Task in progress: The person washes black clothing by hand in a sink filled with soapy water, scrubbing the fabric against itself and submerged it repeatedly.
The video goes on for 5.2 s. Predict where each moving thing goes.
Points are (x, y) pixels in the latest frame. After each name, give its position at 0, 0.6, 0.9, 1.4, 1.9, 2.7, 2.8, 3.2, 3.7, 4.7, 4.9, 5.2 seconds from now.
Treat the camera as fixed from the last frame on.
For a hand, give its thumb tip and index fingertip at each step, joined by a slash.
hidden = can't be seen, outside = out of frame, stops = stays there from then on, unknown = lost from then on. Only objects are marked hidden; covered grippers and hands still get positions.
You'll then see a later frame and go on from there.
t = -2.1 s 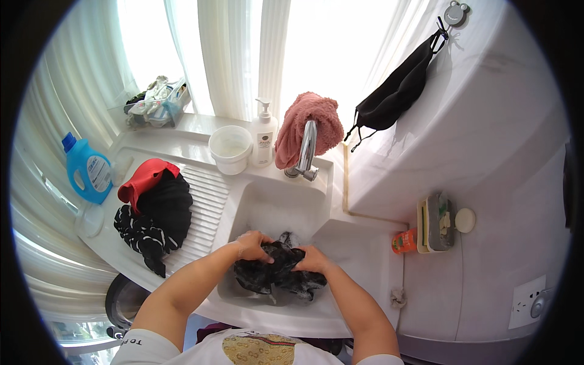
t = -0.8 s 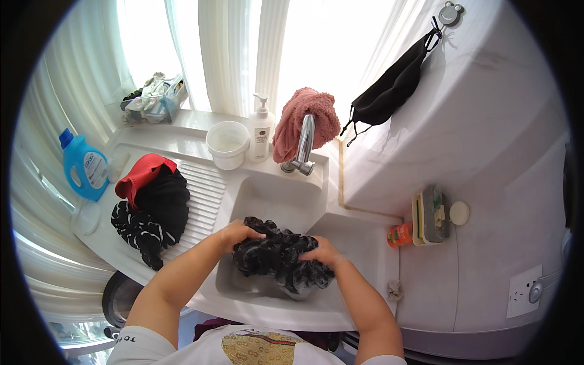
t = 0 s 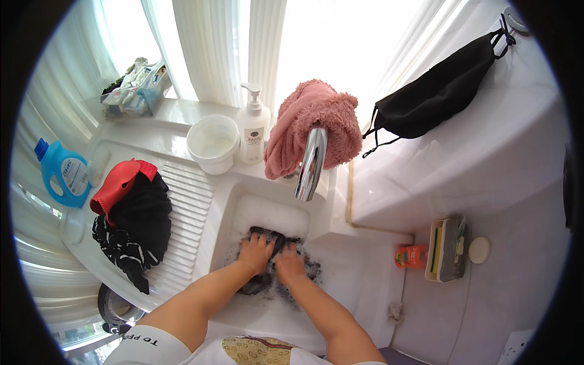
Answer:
wet black garment: (274, 262) (271, 284) (269, 271) (274, 265) (276, 285) (274, 268) (274, 266) (269, 280) (271, 266) (281, 284) (278, 291) (273, 275)
left hand: (263, 266)/(273, 239) (263, 283)/(252, 260) (257, 310)/(266, 277) (262, 259)/(270, 249) (259, 276)/(242, 251) (261, 270)/(263, 247) (262, 259)/(258, 239) (259, 305)/(248, 271) (255, 283)/(255, 262) (260, 298)/(250, 278) (254, 323)/(245, 294) (266, 299)/(261, 255)
right hand: (281, 267)/(279, 254) (291, 281)/(295, 260) (282, 312)/(278, 279) (277, 269)/(280, 254) (299, 272)/(317, 252) (277, 276)/(282, 252) (275, 267)/(287, 249) (282, 299)/(295, 265) (279, 287)/(276, 262) (310, 290)/(329, 269) (313, 288)/(328, 262) (281, 301)/(285, 271)

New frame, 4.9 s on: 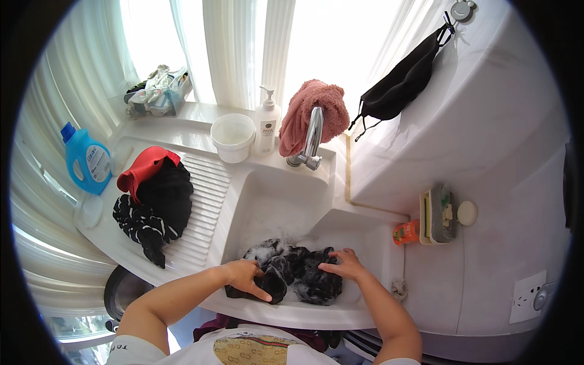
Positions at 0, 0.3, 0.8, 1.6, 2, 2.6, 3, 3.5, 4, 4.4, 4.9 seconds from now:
wet black garment: (288, 272) (283, 262) (285, 260) (283, 262) (285, 261) (288, 264) (286, 263) (285, 258) (288, 254) (288, 262) (288, 265)
left hand: (265, 300)/(257, 276) (276, 284)/(273, 242) (274, 260)/(273, 242) (281, 281)/(275, 260) (268, 257)/(267, 249) (274, 264)/(278, 255) (279, 277)/(283, 248) (275, 251)/(278, 246) (287, 240)/(289, 223) (289, 274)/(285, 247) (281, 263)/(281, 246)
right hand: (321, 270)/(335, 249) (291, 287)/(295, 260) (292, 262)/(296, 252) (284, 284)/(294, 277) (291, 265)/(292, 261) (316, 258)/(324, 249) (289, 284)/(297, 252) (289, 261)/(289, 250) (301, 251)/(317, 220) (285, 282)/(295, 260) (289, 265)/(288, 254)

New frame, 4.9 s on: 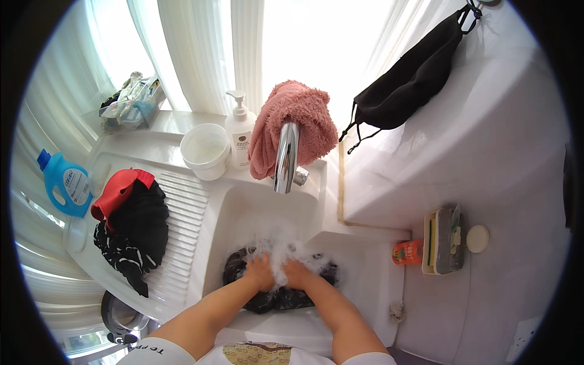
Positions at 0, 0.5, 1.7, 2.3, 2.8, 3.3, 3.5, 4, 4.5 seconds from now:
wet black garment: (277, 281) (278, 278) (265, 274) (266, 282) (270, 281) (304, 279) (302, 282) (273, 285) (282, 277)
left hand: (271, 279)/(269, 261) (277, 300)/(277, 278) (275, 236)/(271, 232) (262, 299)/(259, 286) (260, 263)/(257, 263) (314, 289)/(311, 258) (298, 300)/(310, 270) (261, 271)/(268, 262) (281, 298)/(276, 266)
right hand: (278, 281)/(277, 269) (306, 265)/(315, 261) (281, 273)/(281, 267) (268, 313)/(270, 281) (281, 273)/(283, 267) (330, 275)/(336, 255) (319, 295)/(338, 273) (269, 264)/(277, 246) (276, 303)/(288, 270)

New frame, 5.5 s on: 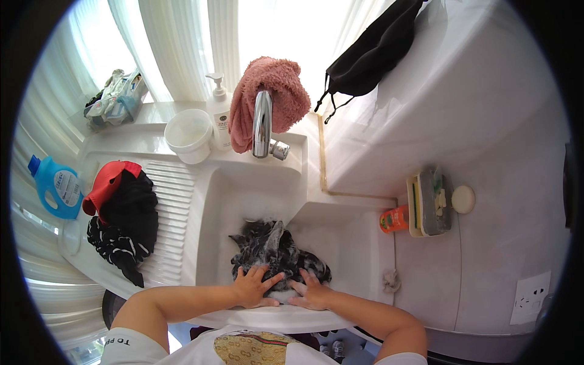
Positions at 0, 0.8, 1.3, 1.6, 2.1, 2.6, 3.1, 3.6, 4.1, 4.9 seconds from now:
wet black garment: (276, 259) (296, 251) (283, 258) (267, 259) (262, 252) (262, 254) (281, 270) (284, 259) (268, 260) (267, 252)
left hand: (277, 299)/(281, 269) (293, 242)/(295, 232) (302, 272)/(302, 252) (267, 247)/(275, 248) (264, 253)/(253, 233) (260, 235)/(254, 233) (273, 244)/(273, 233) (267, 254)/(271, 234) (250, 255)/(260, 243) (267, 242)/(253, 230)
right hand: (290, 303)/(292, 279) (311, 225)/(317, 225) (316, 268)/(324, 272) (299, 240)/(291, 252) (267, 280)/(268, 247) (266, 253)/(267, 236) (292, 252)/(296, 236) (301, 261)/(295, 242) (277, 249)/(281, 248) (266, 244)/(276, 229)

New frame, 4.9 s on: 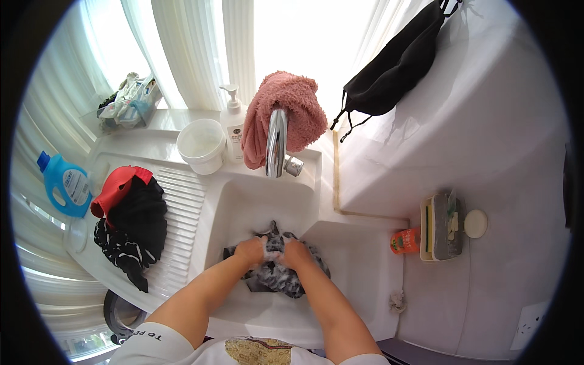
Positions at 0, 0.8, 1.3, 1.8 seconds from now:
left hand: (276, 255)/(263, 242) (279, 281)/(266, 252) (271, 265)/(266, 253) (281, 282)/(279, 254)
right hand: (275, 257)/(286, 242) (288, 278)/(293, 255) (283, 264)/(296, 247) (282, 294)/(290, 255)

